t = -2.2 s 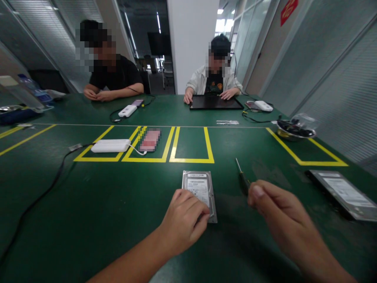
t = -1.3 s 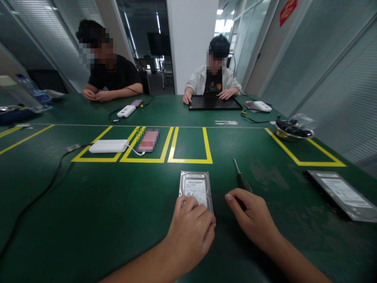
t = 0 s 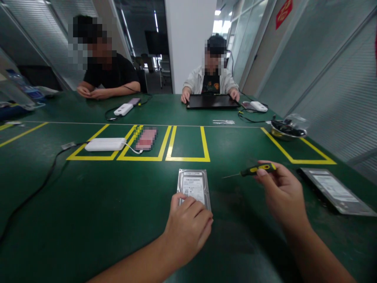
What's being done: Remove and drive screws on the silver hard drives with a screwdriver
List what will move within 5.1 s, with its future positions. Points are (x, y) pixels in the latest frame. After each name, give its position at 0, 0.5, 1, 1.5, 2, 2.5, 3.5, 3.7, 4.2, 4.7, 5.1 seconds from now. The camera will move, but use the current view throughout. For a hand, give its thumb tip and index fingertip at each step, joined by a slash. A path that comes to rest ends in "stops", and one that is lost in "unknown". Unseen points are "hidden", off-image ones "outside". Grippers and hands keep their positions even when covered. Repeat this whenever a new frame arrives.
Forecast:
black and yellow screwdriver: (252, 171) (247, 202) (240, 204) (239, 209) (236, 217) (225, 214) (231, 212) (230, 212) (231, 206) (228, 204) (228, 207)
right hand: (258, 169)/(257, 163) (252, 203)/(266, 184) (244, 204)/(255, 186) (240, 212)/(252, 194) (241, 221)/(239, 201) (225, 215)/(220, 211) (231, 212)/(229, 211) (232, 209)/(224, 205) (228, 206)/(228, 204) (237, 200)/(227, 194) (230, 196)/(230, 198)

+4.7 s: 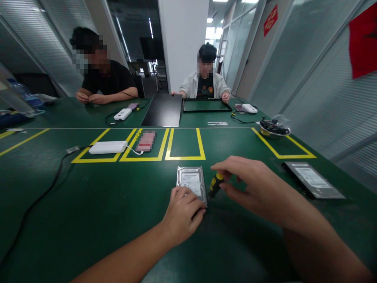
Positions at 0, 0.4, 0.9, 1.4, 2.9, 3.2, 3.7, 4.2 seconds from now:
right hand: (224, 184)/(215, 179) (218, 180)/(218, 183) (223, 187)/(213, 189) (220, 185)/(213, 186) (218, 183)/(216, 182) (220, 184)/(215, 182) (226, 184)/(209, 182) (217, 184)/(215, 187)

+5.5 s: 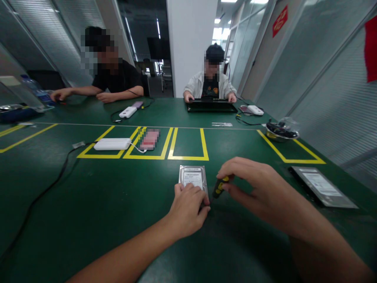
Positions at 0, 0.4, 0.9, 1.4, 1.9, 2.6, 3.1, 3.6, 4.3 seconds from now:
right hand: (226, 185)/(221, 184) (227, 186)/(220, 184) (226, 186)/(217, 183) (226, 186)/(221, 186) (227, 185)/(217, 182) (225, 186)/(214, 183) (231, 182)/(214, 182) (228, 187)/(218, 189) (224, 189)/(227, 189)

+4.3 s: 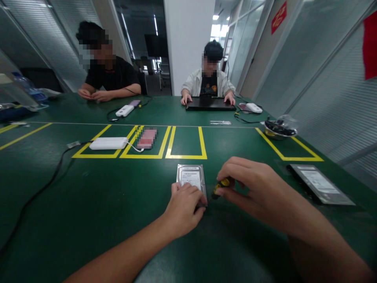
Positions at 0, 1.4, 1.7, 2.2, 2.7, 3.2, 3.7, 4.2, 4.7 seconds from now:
black and yellow screwdriver: (219, 188) (216, 190) (218, 187) (219, 185) (222, 184) (248, 155) (222, 164) stops
left hand: (203, 208)/(204, 206) (204, 208)/(204, 205) (204, 207)/(204, 205) (204, 207)/(203, 205) (204, 209)/(202, 202) (204, 210)/(201, 205) (205, 212)/(201, 210) (188, 190)/(191, 191) (171, 179)/(177, 157)
right hand: (222, 188)/(224, 189) (227, 186)/(209, 188) (216, 185)/(223, 186) (211, 187)/(228, 189) (216, 178)/(237, 183) (238, 156)/(250, 147) (220, 168)/(227, 167) (218, 170)/(227, 171) (214, 179)/(218, 173)

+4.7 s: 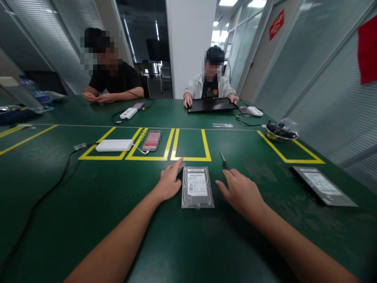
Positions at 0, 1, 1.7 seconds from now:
silver hard drive: (197, 186) (204, 196) (205, 196)
left hand: (177, 180)/(183, 159) (187, 198)/(191, 171) (190, 202)/(191, 172)
right hand: (220, 180)/(224, 174) (198, 223)/(202, 182) (204, 218)/(205, 187)

